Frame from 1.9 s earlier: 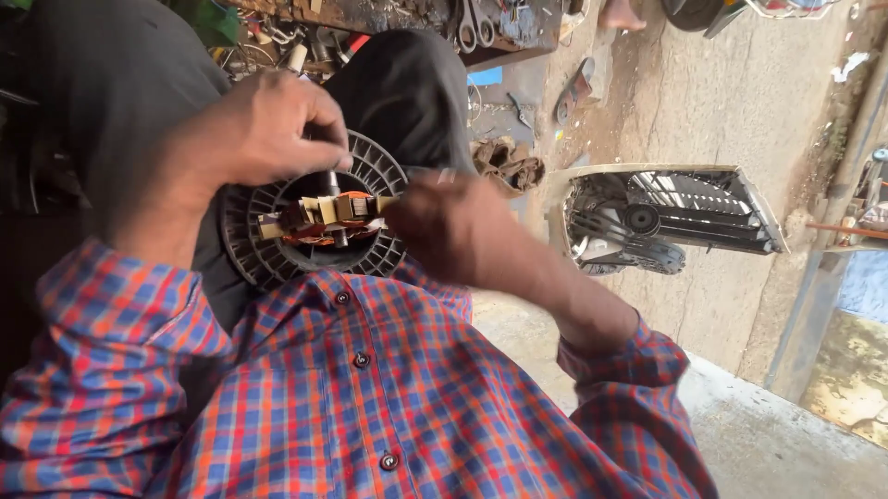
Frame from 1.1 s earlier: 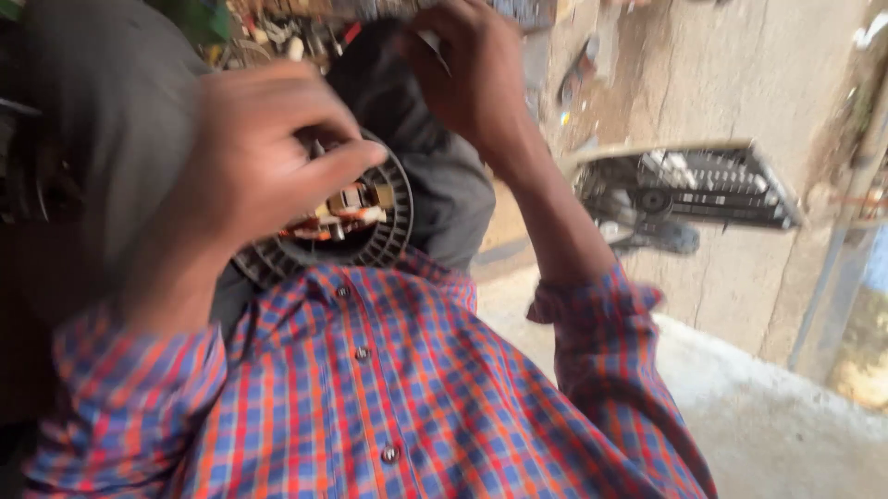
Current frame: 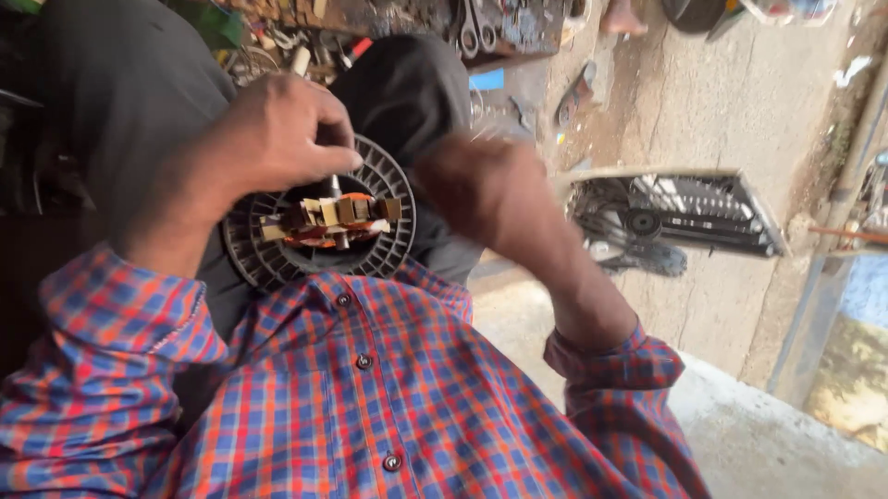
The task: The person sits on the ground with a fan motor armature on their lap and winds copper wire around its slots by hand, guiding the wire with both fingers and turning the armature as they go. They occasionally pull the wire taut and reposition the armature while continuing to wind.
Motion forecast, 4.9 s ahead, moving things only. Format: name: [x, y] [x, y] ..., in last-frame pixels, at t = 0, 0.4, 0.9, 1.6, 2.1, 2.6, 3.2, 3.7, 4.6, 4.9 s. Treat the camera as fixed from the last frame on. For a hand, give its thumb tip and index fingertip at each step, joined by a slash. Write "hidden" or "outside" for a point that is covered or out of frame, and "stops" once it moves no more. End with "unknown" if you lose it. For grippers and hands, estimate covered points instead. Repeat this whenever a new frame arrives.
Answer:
left hand: [357, 154]/[344, 143] [372, 268]/[383, 250] [329, 250]/[319, 251] [340, 178]/[333, 165] [338, 264]/[331, 256] [344, 153]/[336, 147] [344, 282]/[339, 271] [352, 161]/[344, 148] [361, 257]/[392, 241] [336, 244]/[333, 240]
right hand: [433, 183]/[428, 178] [407, 355]/[401, 338] [356, 148]/[358, 145] [396, 272]/[384, 257] [366, 180]/[353, 173] [418, 195]/[423, 188] [365, 197]/[374, 191] [420, 195]/[416, 197] [385, 291]/[382, 271] [348, 156]/[350, 146]

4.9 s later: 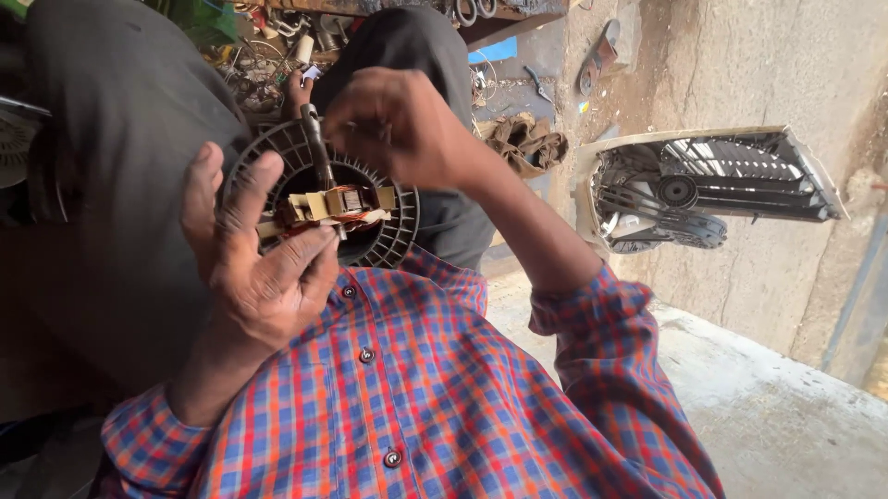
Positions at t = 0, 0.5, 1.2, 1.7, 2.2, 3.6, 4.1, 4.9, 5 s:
thin copper wire: [330, 172] hidden hidden hidden [350, 126] hidden hidden hidden hidden
left hand: [334, 235]/[329, 231] [357, 152]/[348, 135] [337, 179]/[317, 177] [348, 135]/[334, 124] [326, 156]/[312, 161] [359, 152]/[347, 132] [350, 236]/[337, 229] [346, 153]/[338, 142] [364, 221]/[366, 210]
right hand: [340, 143]/[340, 132] [416, 209]/[404, 202] [381, 67]/[380, 63] [398, 309]/[394, 293] [369, 68]/[383, 63] [404, 272]/[390, 260] [347, 144]/[343, 133] [402, 295]/[391, 284] [408, 321]/[392, 306]

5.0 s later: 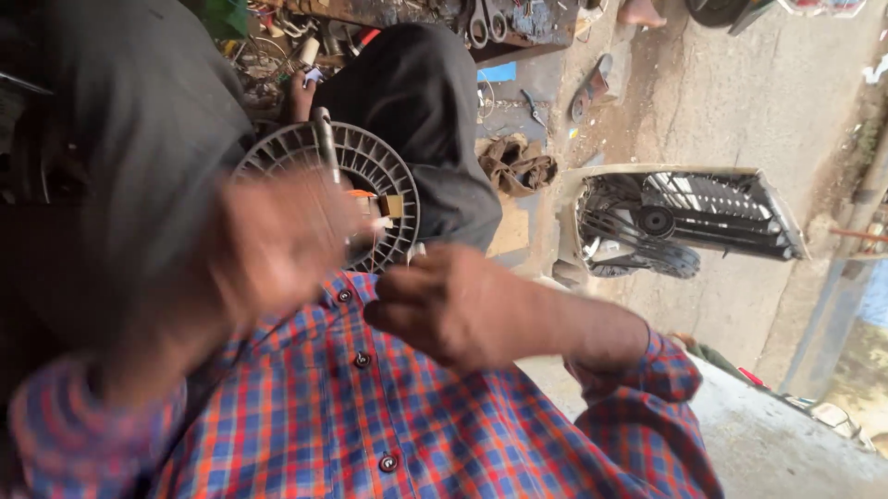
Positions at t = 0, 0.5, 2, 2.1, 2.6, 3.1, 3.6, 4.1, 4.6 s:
fan motor armature: [355, 207] [343, 209] [341, 207] [339, 209] [338, 208] [343, 207] [338, 210] [329, 208] [342, 208]
left hand: [367, 229]/[370, 218] [392, 167]/[362, 147] [368, 119]/[369, 117] [351, 134]/[355, 125] [339, 174]/[342, 164] [331, 243]/[322, 242] [351, 151]/[339, 141] [347, 271]/[362, 252] [381, 148]/[359, 133]
right hand: [402, 330]/[386, 314] [446, 67]/[445, 63] [437, 132]/[434, 126] [412, 175]/[413, 165] [392, 291]/[385, 277] [362, 149]/[352, 137] [420, 205]/[411, 195] [377, 242]/[364, 224] [450, 87]/[464, 92]

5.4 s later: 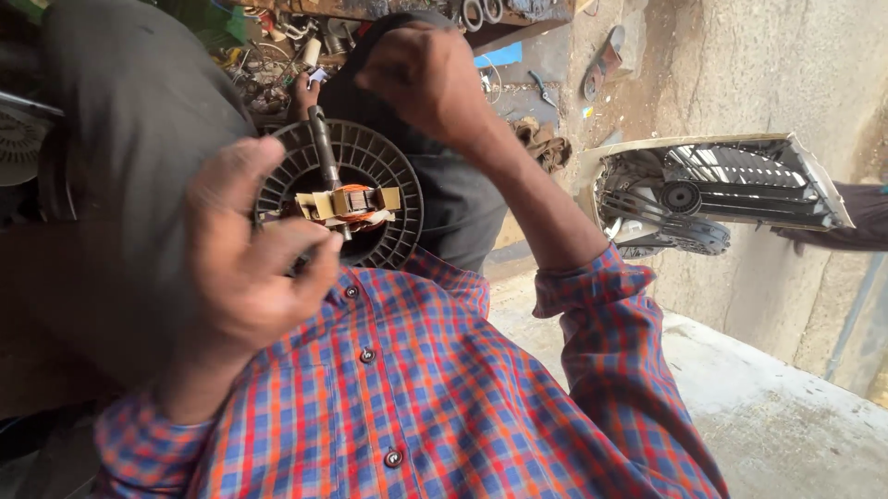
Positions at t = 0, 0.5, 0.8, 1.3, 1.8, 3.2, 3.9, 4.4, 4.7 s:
thin copper wire: [343, 143] [453, 213] hidden hidden hidden hidden hidden hidden hidden
left hand: [339, 230]/[315, 231] [331, 160]/[324, 148] [354, 260]/[356, 250] [355, 153]/[343, 138] [348, 242]/[341, 232] [398, 148]/[362, 138] [340, 240]/[331, 241] [350, 152]/[343, 141] [366, 275]/[370, 260]
right hand: [358, 76]/[370, 66] [408, 306]/[397, 298] [364, 209]/[360, 195] [419, 195]/[415, 190] [363, 150]/[361, 140] [442, 40]/[457, 39] [349, 127]/[348, 119] [409, 226]/[409, 221] [409, 269]/[385, 255]

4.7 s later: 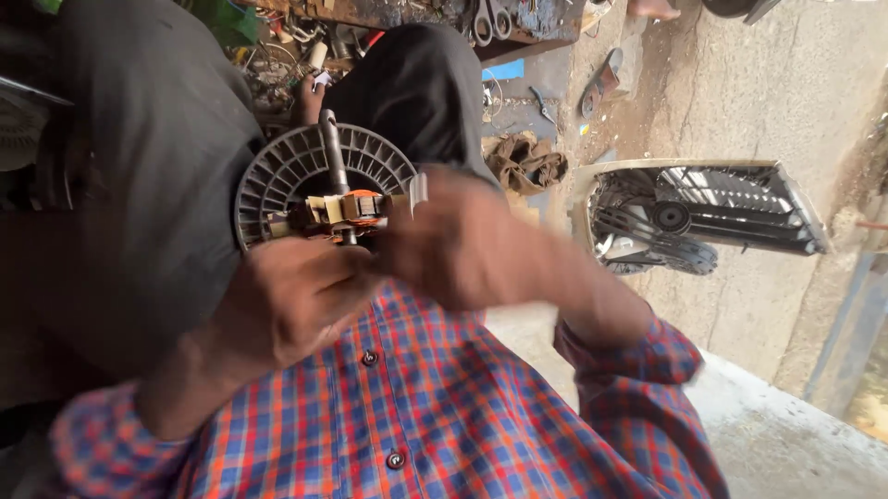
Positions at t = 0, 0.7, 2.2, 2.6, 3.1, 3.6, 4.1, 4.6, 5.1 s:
fan motor armature: [343, 211] [347, 209] [340, 211] [358, 234] [167, 307] [163, 306] [304, 255] [329, 241] [332, 230]
left hand: [369, 280]/[374, 265] [346, 178]/[341, 163] [333, 245]/[318, 242] [348, 278]/[364, 243] [164, 330]/[174, 305] [136, 341]/[143, 311] [294, 190]/[279, 188] [357, 276]/[365, 270] [329, 259]/[316, 262]
right hand: [412, 275]/[389, 260] [411, 290]/[394, 268] [348, 108]/[350, 92] [321, 139]/[334, 111] [235, 176]/[235, 152] [225, 174]/[223, 152] [396, 186]/[405, 165] [368, 279]/[357, 265] [393, 228]/[367, 188]

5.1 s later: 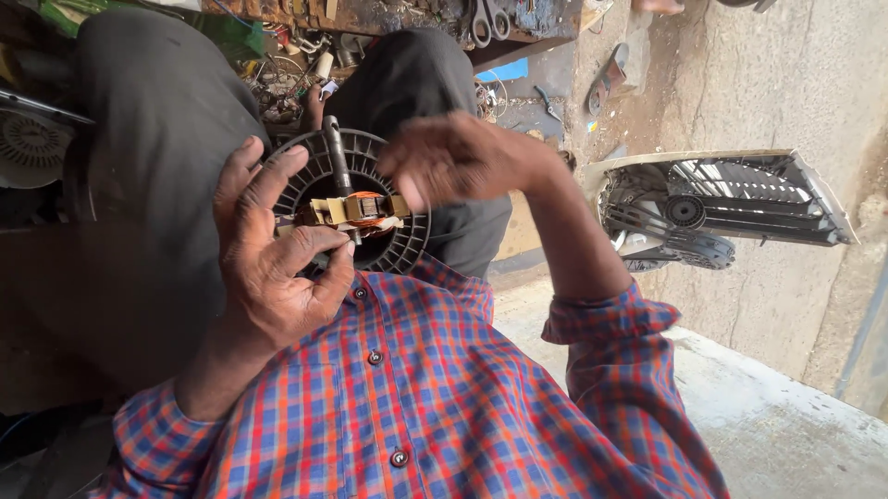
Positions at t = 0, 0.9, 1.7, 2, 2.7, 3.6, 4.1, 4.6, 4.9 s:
fan motor armature: [348, 211] [353, 213] [352, 212] [348, 212] [349, 214] [320, 215] [203, 216] [187, 188] [178, 184]
thin copper wire: hidden [389, 127] hidden hidden hidden [444, 199] [373, 144] [377, 121] [373, 115]
left hand: [346, 241]/[331, 244] [387, 163]/[357, 153] [372, 277]/[383, 250] [338, 238]/[322, 236] [375, 271]/[387, 251] [305, 163]/[303, 151] [230, 248]/[219, 225] [129, 194]/[114, 164] [120, 179]/[108, 154]
right hand: [412, 208]/[385, 168] [448, 56]/[463, 57] [409, 320]/[409, 307] [361, 124]/[369, 111] [421, 315]/[407, 297] [380, 315]/[365, 291] [202, 217]/[218, 176] [193, 123]/[203, 113] [185, 118]/[191, 105]

